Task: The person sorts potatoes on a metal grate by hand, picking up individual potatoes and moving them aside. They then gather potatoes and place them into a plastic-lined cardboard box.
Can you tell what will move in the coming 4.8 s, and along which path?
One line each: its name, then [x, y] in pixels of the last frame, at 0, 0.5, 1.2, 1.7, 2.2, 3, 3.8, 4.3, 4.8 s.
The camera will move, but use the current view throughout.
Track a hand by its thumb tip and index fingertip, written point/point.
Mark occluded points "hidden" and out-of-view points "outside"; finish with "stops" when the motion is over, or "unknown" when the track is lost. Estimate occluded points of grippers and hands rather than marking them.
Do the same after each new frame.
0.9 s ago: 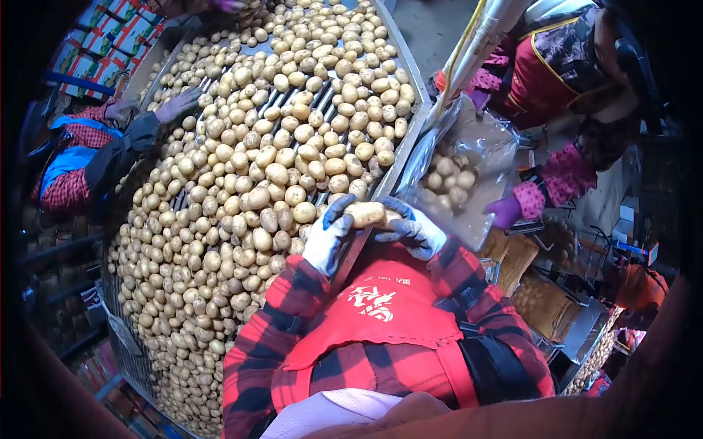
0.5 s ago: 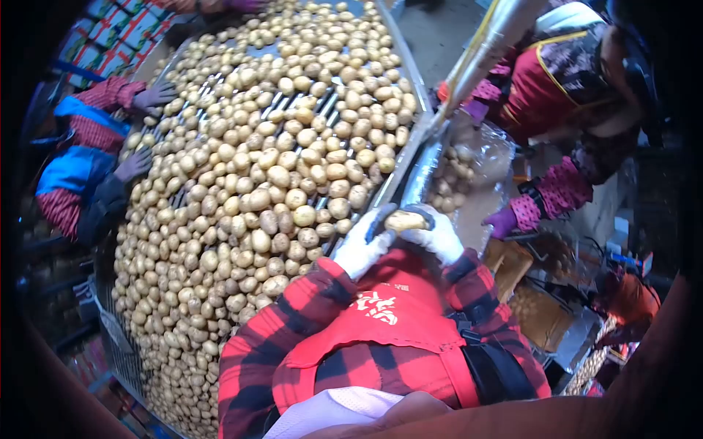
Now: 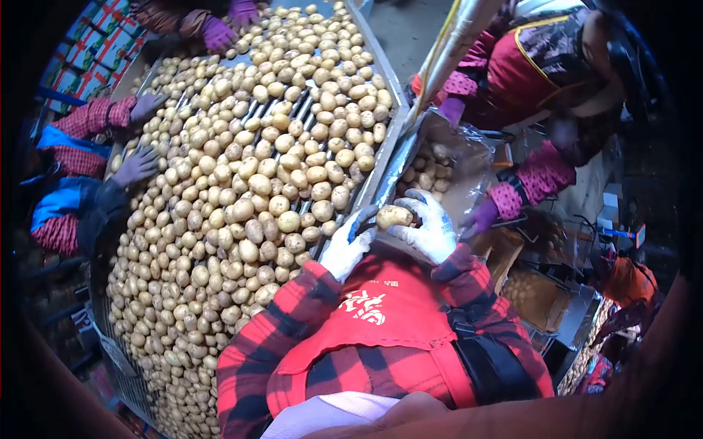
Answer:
oblong potato: [393, 217] [439, 201] hidden hidden hidden hidden hidden hidden hidden
round potato: hidden hidden hidden hidden hidden hidden [166, 156] [204, 197] [422, 193]
oval potato: hidden hidden hidden hidden hidden hidden hidden [173, 189] [409, 178]
left hand: [374, 233]/[374, 209] [339, 244]/[343, 227] [312, 285]/[309, 268] [242, 291]/[235, 278] [264, 268]/[246, 247] [189, 238]/[179, 232] [161, 167]/[154, 162] [179, 192]/[170, 179] [281, 241]/[266, 217]
right hand: [392, 234]/[399, 204] [440, 209]/[443, 192] [275, 239]/[250, 224] [351, 163]/[344, 160] [264, 239]/[245, 223] [175, 180]/[160, 178] [173, 164]/[173, 158] [194, 189]/[189, 180] [415, 172]/[414, 160]

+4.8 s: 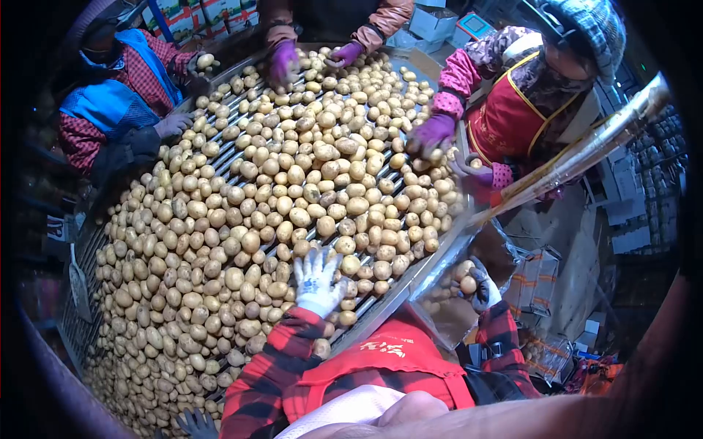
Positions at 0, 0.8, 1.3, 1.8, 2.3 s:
right hand: [472, 268]/[468, 256] [324, 196]/[324, 170] [277, 167]/[263, 146] [358, 155]/[349, 138] [314, 228]/[302, 209]

